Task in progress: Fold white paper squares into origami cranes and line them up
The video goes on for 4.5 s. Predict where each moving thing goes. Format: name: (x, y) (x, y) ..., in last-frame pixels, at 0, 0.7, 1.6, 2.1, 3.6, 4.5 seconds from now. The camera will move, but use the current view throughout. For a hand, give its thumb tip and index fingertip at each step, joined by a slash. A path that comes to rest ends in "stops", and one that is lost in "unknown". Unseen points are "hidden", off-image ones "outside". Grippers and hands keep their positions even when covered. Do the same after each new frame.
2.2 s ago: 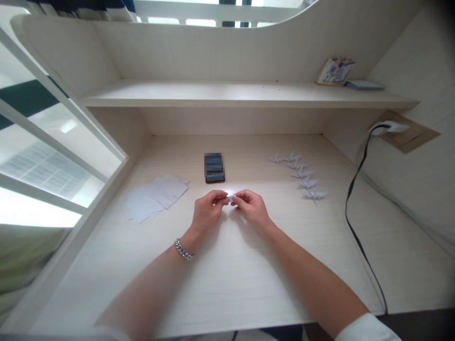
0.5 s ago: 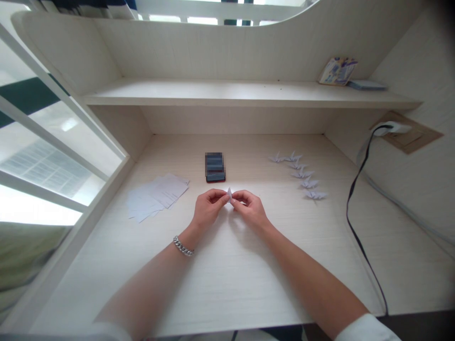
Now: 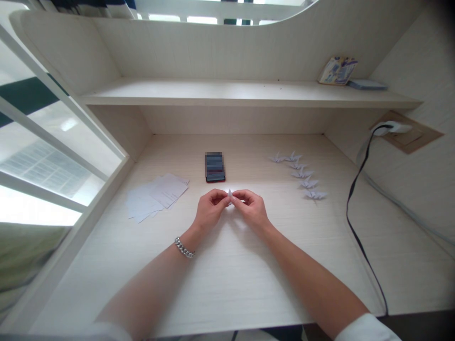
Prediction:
left hand: (232, 199)/(230, 197) (232, 199)/(231, 199) (230, 198)/(229, 196) (230, 198)/(229, 195) (228, 197)/(223, 191) (230, 199)/(224, 192)
right hand: (233, 198)/(232, 197) (234, 198)/(232, 196) (233, 198)/(231, 197) (234, 199)/(231, 195) (227, 205)/(230, 196) (227, 206)/(229, 197)

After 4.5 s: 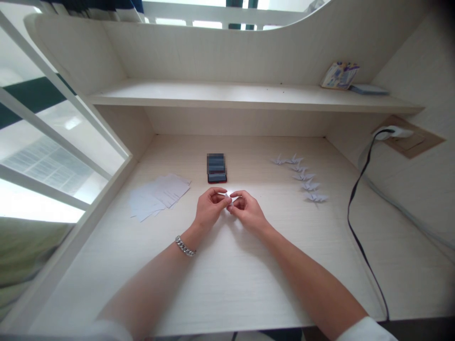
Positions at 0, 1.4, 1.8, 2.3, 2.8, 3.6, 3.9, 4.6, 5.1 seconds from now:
left hand: (232, 200)/(226, 193) (230, 199)/(224, 191) (231, 201)/(226, 193) (230, 199)/(224, 193) (228, 196)/(230, 197) (231, 198)/(234, 197) (231, 197)/(235, 198) (232, 197)/(235, 200) (233, 199)/(237, 203)

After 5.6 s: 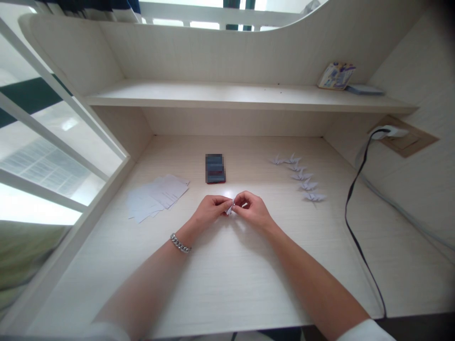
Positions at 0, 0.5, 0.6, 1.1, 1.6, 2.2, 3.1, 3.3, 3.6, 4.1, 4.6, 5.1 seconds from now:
left hand: (234, 203)/(236, 208) (234, 203)/(235, 207) (233, 202)/(235, 206) (231, 203)/(232, 203) (230, 201)/(230, 200) (231, 201)/(230, 199) (233, 200)/(230, 200) (232, 199)/(230, 201) (231, 198)/(229, 200) (232, 198)/(230, 200) (232, 200)/(231, 195) (232, 200)/(228, 197)
right hand: (234, 207)/(235, 204) (236, 206)/(234, 205) (236, 206)/(233, 205) (235, 205)/(230, 204) (235, 203)/(229, 202) (233, 201)/(232, 202) (233, 201)/(231, 202) (234, 200)/(232, 202) (232, 200)/(230, 201) (233, 200)/(232, 203) (234, 199)/(232, 202) (236, 197)/(232, 197)

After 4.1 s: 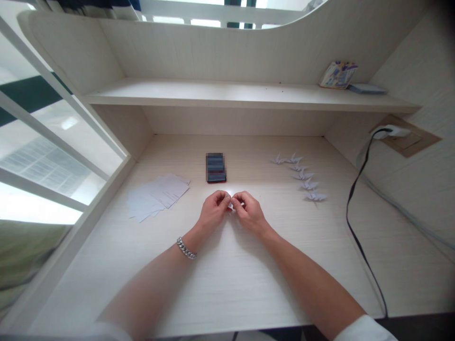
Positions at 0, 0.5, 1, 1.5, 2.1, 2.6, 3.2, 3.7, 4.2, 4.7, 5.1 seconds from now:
right hand: (234, 200)/(233, 203) (235, 198)/(233, 202) (237, 197)/(234, 196) (238, 200)/(233, 200) (237, 202)/(234, 196) (239, 198)/(238, 193) (237, 202)/(234, 196) (240, 200)/(234, 197) (237, 201)/(234, 197) (237, 201)/(234, 205) (238, 199)/(235, 204)

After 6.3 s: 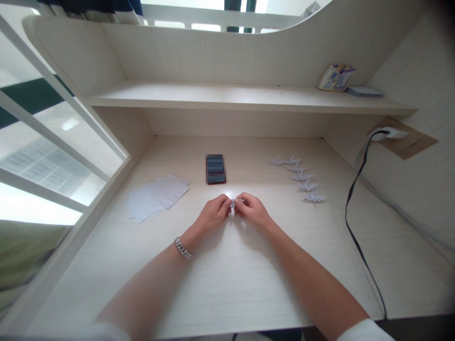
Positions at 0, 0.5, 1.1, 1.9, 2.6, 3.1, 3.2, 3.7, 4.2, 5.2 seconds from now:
right hand: (235, 201)/(235, 206) (237, 199)/(238, 206) (237, 198)/(239, 209) (241, 194)/(239, 204) (241, 194)/(240, 203) (239, 199)/(239, 205) (239, 197)/(240, 205) (242, 194)/(241, 205) (243, 192)/(247, 204) (242, 192)/(243, 202)

